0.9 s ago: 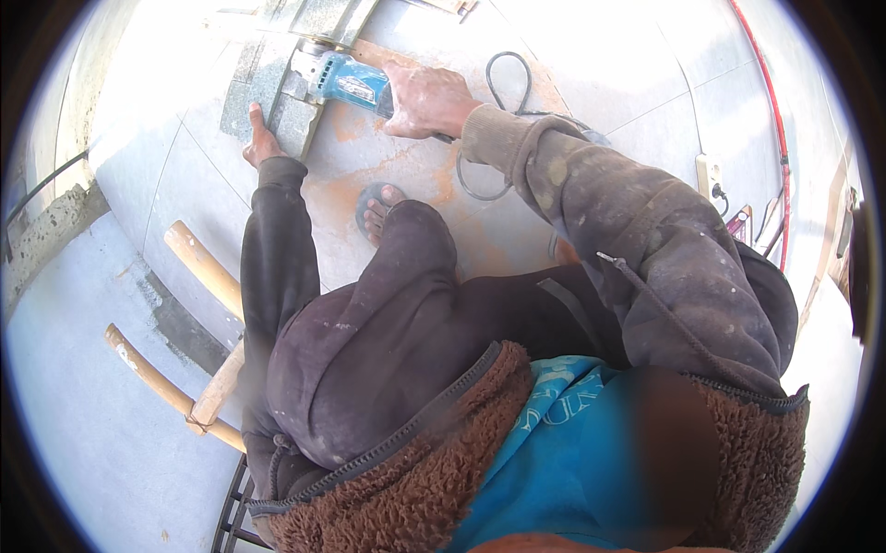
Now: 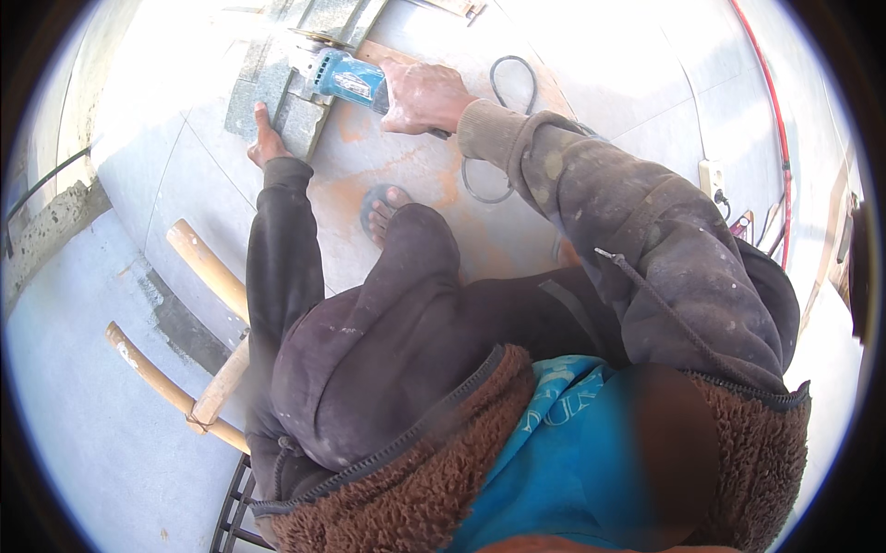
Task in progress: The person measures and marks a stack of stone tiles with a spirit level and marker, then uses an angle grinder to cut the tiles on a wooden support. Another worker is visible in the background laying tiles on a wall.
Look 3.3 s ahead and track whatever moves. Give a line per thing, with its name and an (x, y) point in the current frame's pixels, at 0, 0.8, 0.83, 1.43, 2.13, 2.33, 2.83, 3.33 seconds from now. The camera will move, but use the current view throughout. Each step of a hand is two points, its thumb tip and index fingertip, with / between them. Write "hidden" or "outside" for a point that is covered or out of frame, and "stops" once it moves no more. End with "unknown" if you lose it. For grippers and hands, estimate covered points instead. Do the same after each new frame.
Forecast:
blue angle grinder: (353, 80) (362, 89) (363, 89) (372, 86) (345, 79) (335, 43) hidden hidden
right hand: (397, 116)/(398, 86) (408, 125)/(410, 94) (409, 126)/(411, 94) (414, 129)/(418, 92) (384, 116)/(387, 79) (366, 90)/(376, 47) outside outside

